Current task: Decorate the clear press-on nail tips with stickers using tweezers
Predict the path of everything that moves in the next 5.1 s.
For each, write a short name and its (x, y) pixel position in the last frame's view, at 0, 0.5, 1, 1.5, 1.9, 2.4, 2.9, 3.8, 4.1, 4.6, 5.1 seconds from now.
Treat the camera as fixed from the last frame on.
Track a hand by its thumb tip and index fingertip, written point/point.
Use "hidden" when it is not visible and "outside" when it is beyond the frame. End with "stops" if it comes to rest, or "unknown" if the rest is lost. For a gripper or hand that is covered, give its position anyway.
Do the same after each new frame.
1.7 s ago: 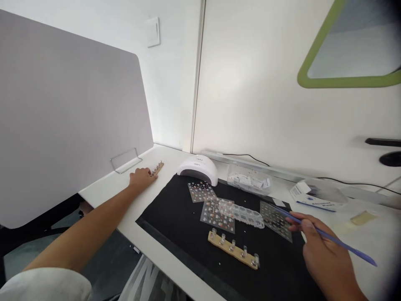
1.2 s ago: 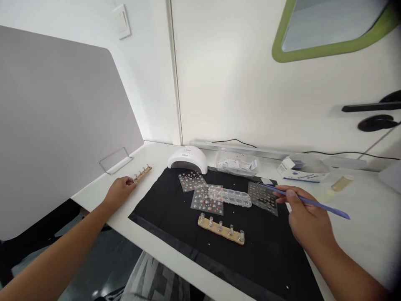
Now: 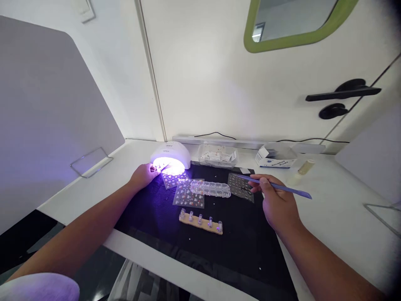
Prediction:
blue tweezers: (276, 186) (276, 185) (275, 185) (274, 186) (271, 185) (270, 184) (271, 185) (269, 187) (268, 188) (265, 194) (265, 194)
clear sheet of white and red stickers: (189, 193) (189, 193) (189, 193) (189, 193) (189, 193) (189, 193) (189, 193) (191, 194) (188, 189) (188, 187) (188, 185)
left hand: (158, 172)/(156, 168) (159, 171)/(157, 168) (162, 173)/(161, 167) (161, 156)/(160, 149) (177, 148)/(176, 142) (178, 147)/(176, 140) (190, 190)/(191, 169) (183, 189)/(190, 174) (182, 183)/(183, 173) (186, 180)/(183, 166) (187, 181)/(187, 170)
right hand: (259, 175)/(250, 176) (260, 175)/(252, 177) (259, 176)/(251, 177) (258, 175)/(249, 177) (257, 175)/(247, 177) (256, 175)/(245, 177) (255, 176)/(247, 178) (256, 178)/(249, 180) (253, 180)/(245, 180) (248, 185)/(240, 185) (250, 187)/(240, 185)

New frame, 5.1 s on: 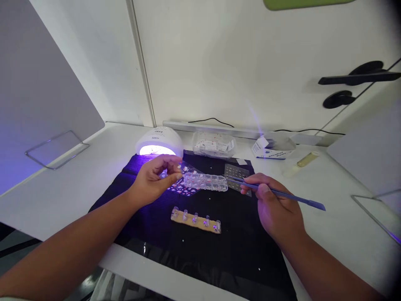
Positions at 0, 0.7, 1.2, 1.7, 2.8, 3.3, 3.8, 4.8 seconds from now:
blue tweezers: (276, 192) (289, 199) (300, 206) (282, 251) (267, 243) (260, 242) (253, 241) (250, 242)
clear sheet of white and red stickers: (182, 181) (192, 192) (197, 222) (206, 234) (203, 240) (199, 239) (199, 241) (204, 243)
left hand: (182, 175)/(182, 162) (175, 179)/(171, 165) (191, 209)/(199, 198) (204, 219)/(212, 211) (202, 229)/(212, 226) (201, 229)/(213, 225) (200, 232)/(210, 233) (202, 233)/(213, 218)
right hand: (257, 183)/(245, 181) (278, 190)/(261, 186) (307, 203)/(278, 196) (277, 271)/(239, 255) (275, 256)/(241, 241) unknown

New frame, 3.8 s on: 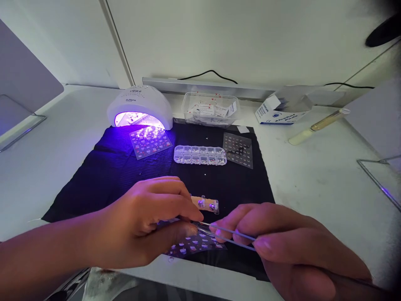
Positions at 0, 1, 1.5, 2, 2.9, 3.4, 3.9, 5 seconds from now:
blue tweezers: (279, 253) (272, 255) (268, 259) (268, 261) (259, 248) (254, 246) (256, 251) (256, 247)
clear sheet of white and red stickers: (190, 241) (196, 248) (197, 249) (200, 257) (195, 260) (193, 266) (192, 265) (194, 263)
left hand: (191, 226)/(205, 228) (194, 228)/(209, 209) (194, 230)/(205, 226) (194, 238)/(203, 234) (191, 236)/(192, 246) (190, 237)/(197, 243) (192, 235)/(200, 243) (188, 236)/(194, 249)
right hand: (305, 290)/(259, 250) (318, 297)/(252, 258) (314, 299)/(268, 269) (302, 282)/(266, 262) (295, 262)/(259, 257) unknown

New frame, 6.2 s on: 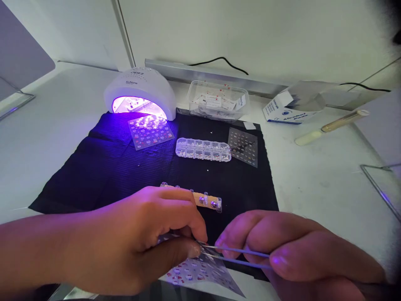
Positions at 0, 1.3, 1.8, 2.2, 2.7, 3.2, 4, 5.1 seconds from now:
clear sheet of white and red stickers: (197, 270) (202, 262) (206, 267) (204, 268) (201, 271) (202, 271) (201, 273) (198, 276)
left hand: (193, 238)/(196, 253) (194, 238)/(213, 226) (198, 237)/(213, 235) (194, 234)/(202, 246) (194, 236)/(208, 245) (195, 238)/(199, 253) (192, 241)/(197, 258) (190, 243)/(197, 261)

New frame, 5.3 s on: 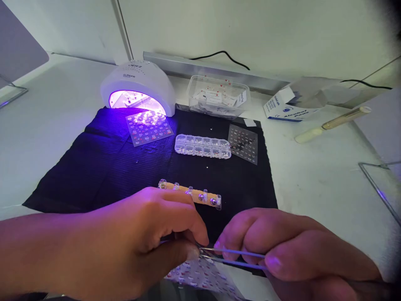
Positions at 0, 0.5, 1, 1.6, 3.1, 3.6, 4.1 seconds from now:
blue tweezers: (277, 264) (275, 262) (276, 260) (289, 257) (267, 278) (255, 288) (299, 243)
clear sheet of white and red stickers: (197, 275) (197, 276) (198, 276) (191, 289) (183, 294) (176, 295) (154, 229)
left hand: (190, 241)/(195, 260) (189, 241)/(193, 260) (187, 246)/(193, 263) (186, 257)/(191, 277) (173, 258)/(191, 274) (167, 253)/(192, 273) (172, 179)/(174, 173)

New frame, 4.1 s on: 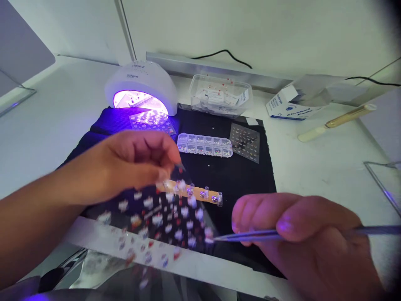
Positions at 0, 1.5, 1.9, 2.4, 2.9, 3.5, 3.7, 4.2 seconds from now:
blue tweezers: (294, 233) (277, 172) (273, 174) (276, 173) (271, 172) (269, 172) stops
clear sheet of white and red stickers: (157, 222) (162, 146) stops
left hand: (174, 174)/(176, 169) (199, 200)/(205, 188) (202, 194)/(211, 187) (195, 194)/(202, 185) (199, 199)/(198, 189) stops
right hand: (326, 224)/(288, 237) (256, 163)/(247, 176) (256, 163)/(246, 176) (254, 162)/(246, 175) (247, 163)/(242, 175) (246, 162)/(241, 174) stops

